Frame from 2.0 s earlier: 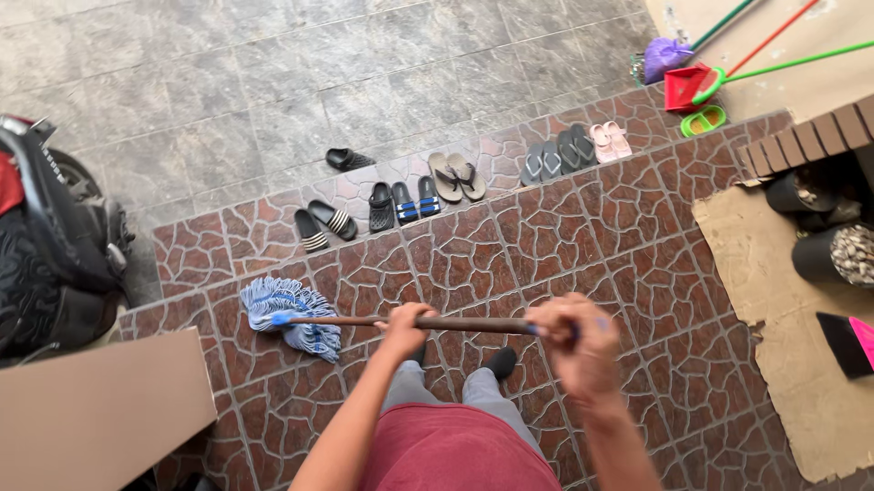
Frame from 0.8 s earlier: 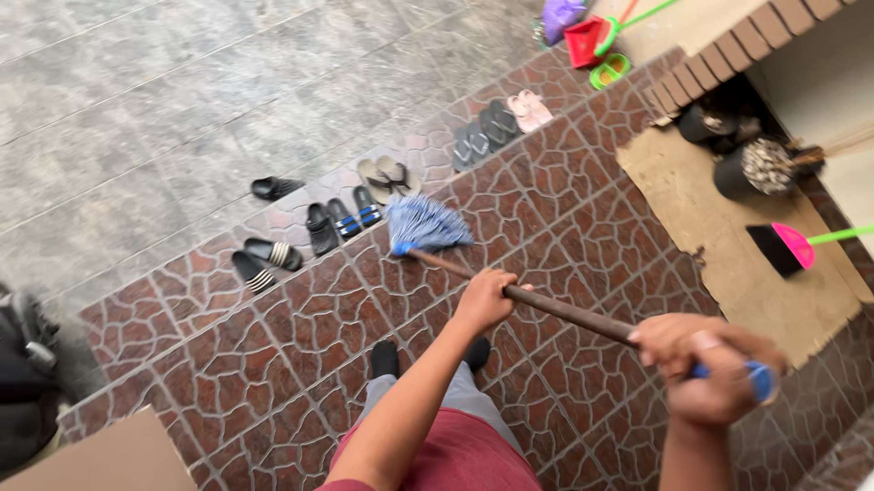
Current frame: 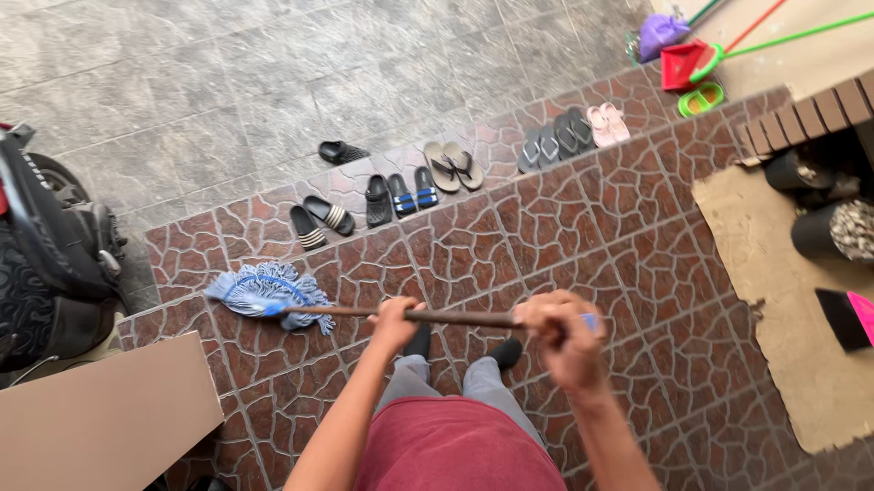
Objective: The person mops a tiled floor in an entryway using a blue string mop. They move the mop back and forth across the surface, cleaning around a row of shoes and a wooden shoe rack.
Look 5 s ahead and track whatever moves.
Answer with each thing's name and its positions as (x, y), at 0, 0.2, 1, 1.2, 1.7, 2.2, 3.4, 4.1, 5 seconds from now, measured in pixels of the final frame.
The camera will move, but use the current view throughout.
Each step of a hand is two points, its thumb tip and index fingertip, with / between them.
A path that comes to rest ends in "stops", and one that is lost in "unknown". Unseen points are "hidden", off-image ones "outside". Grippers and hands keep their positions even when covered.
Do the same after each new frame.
blue string mop with brown handle: (421, 316) (492, 303) (596, 271) (578, 284) (464, 298) (511, 302) (422, 356) (514, 333) (491, 329)
left hand: (423, 310)/(418, 312) (491, 296)/(486, 294) (596, 267)/(576, 263) (580, 279)/(559, 279) (469, 285)/(458, 286) (524, 278)/(511, 288) (420, 363)/(420, 355) (520, 312)/(511, 317) (491, 321)/(483, 315)
right hand: (549, 309)/(555, 331) (672, 327)/(673, 356) (709, 381)/(702, 376) (746, 399)/(736, 400) (606, 377)/(601, 381) (708, 479)/(727, 480) (556, 305)/(560, 332) (740, 401)/(725, 446) (700, 360)/(676, 392)

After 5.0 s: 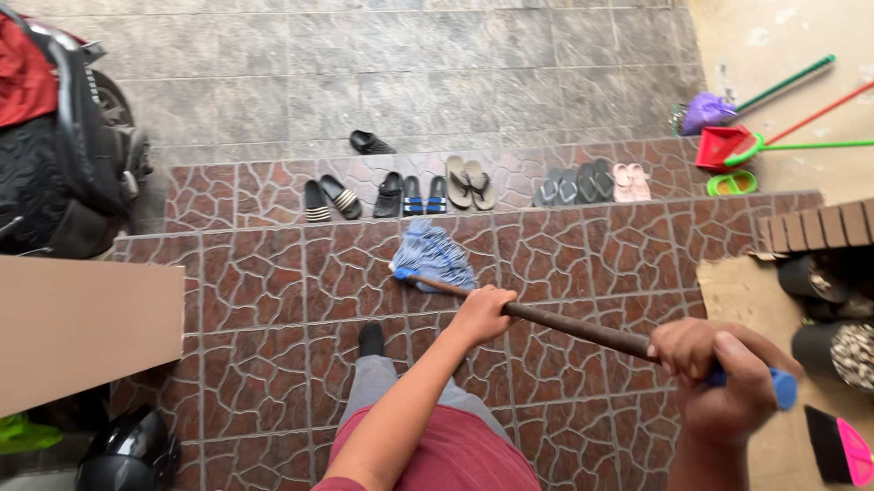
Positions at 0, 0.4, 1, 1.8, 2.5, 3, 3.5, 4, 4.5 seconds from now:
blue string mop with brown handle: (519, 311) (403, 308) (288, 308) (516, 269) (471, 269) (388, 275) (417, 261) (503, 268) (489, 278)
left hand: (516, 315)/(509, 309) (408, 315)/(407, 303) (309, 293)/(309, 291) (525, 271)/(528, 268) (484, 272)/(472, 271) (419, 273)/(408, 284) (455, 260)/(452, 262) (537, 271)/(528, 267) (507, 295)/(503, 290)
right hand: (730, 346)/(700, 379) (533, 297)/(532, 327) (327, 365)/(341, 382) (578, 321)/(590, 355) (630, 324)/(619, 342) (479, 317)/(480, 333) (456, 375)/(484, 377) (455, 402)/(483, 391) (647, 347)/(636, 371)

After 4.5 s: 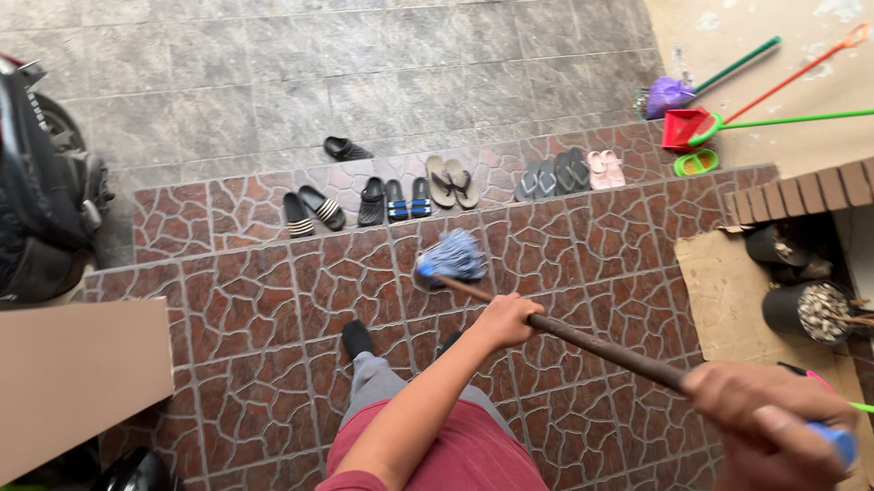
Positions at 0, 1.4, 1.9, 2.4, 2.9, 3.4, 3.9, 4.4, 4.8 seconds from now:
blue string mop with brown handle: (542, 323) (477, 337) (540, 339) (433, 345) (304, 367) (481, 341) (563, 353) (469, 353) (318, 371)
left hand: (544, 328)/(538, 322) (479, 322)/(472, 328) (547, 326)/(532, 331) (435, 334)/(432, 335) (315, 347)/(304, 348) (489, 330)/(480, 331) (571, 342)/(554, 347) (476, 335)/(466, 347) (329, 361)/(328, 349)
right hand: (779, 421)/(761, 441) (681, 375)/(671, 408) (748, 466)/(727, 462) (605, 378)/(588, 383) (388, 444)/(393, 444) (658, 457)/(649, 443) (674, 460)/(686, 447) (725, 422)/(688, 429) (452, 413)/(434, 417)

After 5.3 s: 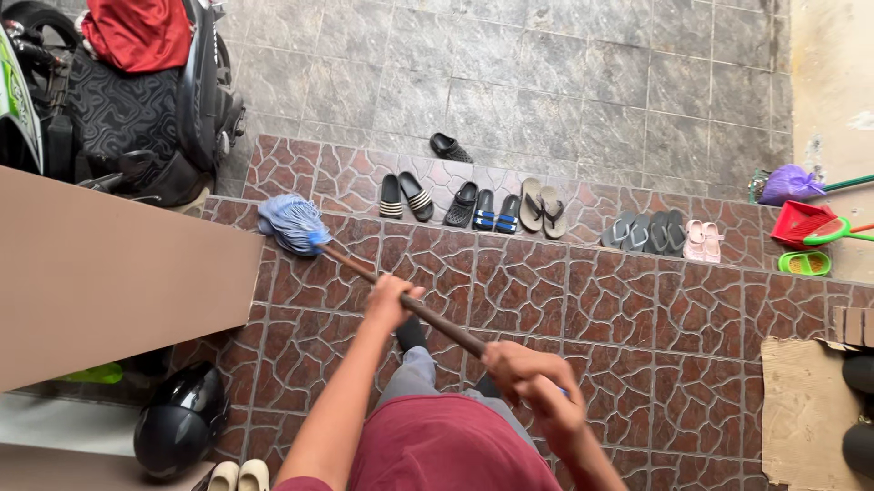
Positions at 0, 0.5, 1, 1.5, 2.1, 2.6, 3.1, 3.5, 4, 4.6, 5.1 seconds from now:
blue string mop with brown handle: (415, 306) (586, 327) (617, 328) (492, 274) (424, 270) (594, 303) (661, 358) (614, 364) (436, 318) (448, 335) (594, 404)
left hand: (421, 290)/(409, 292) (592, 329)/(571, 330) (618, 327)/(594, 328) (492, 272)/(484, 274) (423, 264)/(414, 264) (589, 300)/(578, 302) (658, 358)/(635, 352) (593, 366)/(598, 358) (431, 318)/(421, 308) (456, 322)/(442, 321) (598, 395)/(583, 385)
right hand: (528, 390)/(528, 400) (676, 476)/(691, 465) outside/(839, 472) (670, 368)/(652, 370) (531, 336)/(523, 342) (745, 404)/(725, 395) outside outside (595, 382)/(575, 391) (601, 417)/(588, 444) outside

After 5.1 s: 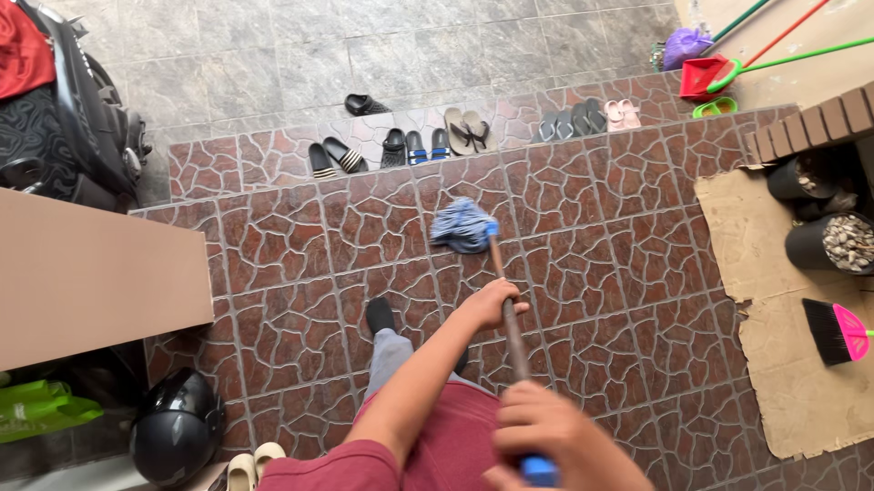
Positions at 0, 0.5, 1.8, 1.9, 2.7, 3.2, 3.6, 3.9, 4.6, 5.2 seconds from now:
blue string mop with brown handle: (509, 312) (566, 325) (384, 325) (408, 319) (603, 329) (514, 319) (362, 312) (327, 333) (506, 299) (530, 302)
left hand: (528, 309)/(515, 305) (560, 320)/(555, 312) (394, 308)/(384, 309) (418, 302)/(408, 303) (596, 326)/(585, 310) (508, 322)/(502, 311) (360, 309)/(356, 303) (335, 313)/(330, 314) (518, 286)/(505, 284) (529, 303)/(520, 294)
right hand: (500, 470)/(520, 457) outside/(759, 482) (500, 367)/(506, 385) (528, 385)/(548, 393) outside (802, 376)/(751, 405) (507, 311)/(480, 337) (431, 351)/(432, 377) (548, 448)/(558, 440) (765, 429)/(736, 430)

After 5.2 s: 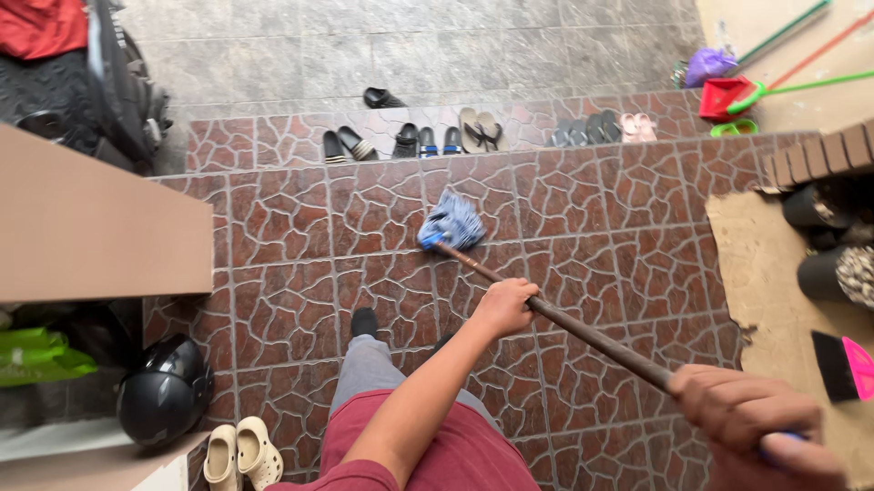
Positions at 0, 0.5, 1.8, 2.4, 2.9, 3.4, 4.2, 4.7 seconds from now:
blue string mop with brown handle: (539, 306) (371, 305) (307, 320) (237, 255) (303, 313) (455, 432) (336, 287) (323, 261)
left hand: (538, 310)/(530, 300) (387, 297)/(374, 303) (367, 315)/(359, 326) (289, 247)/(285, 256) (349, 294)/(335, 297) (492, 415)/(465, 409) (375, 279)/(362, 285) (363, 257)/(349, 254)
right hand: (777, 450)/(747, 452) (517, 331)/(501, 352) (278, 417)/(325, 418) (233, 327)/(254, 337) (327, 453)/(345, 457) outside (380, 414)/(381, 417) (329, 363)/(341, 372)

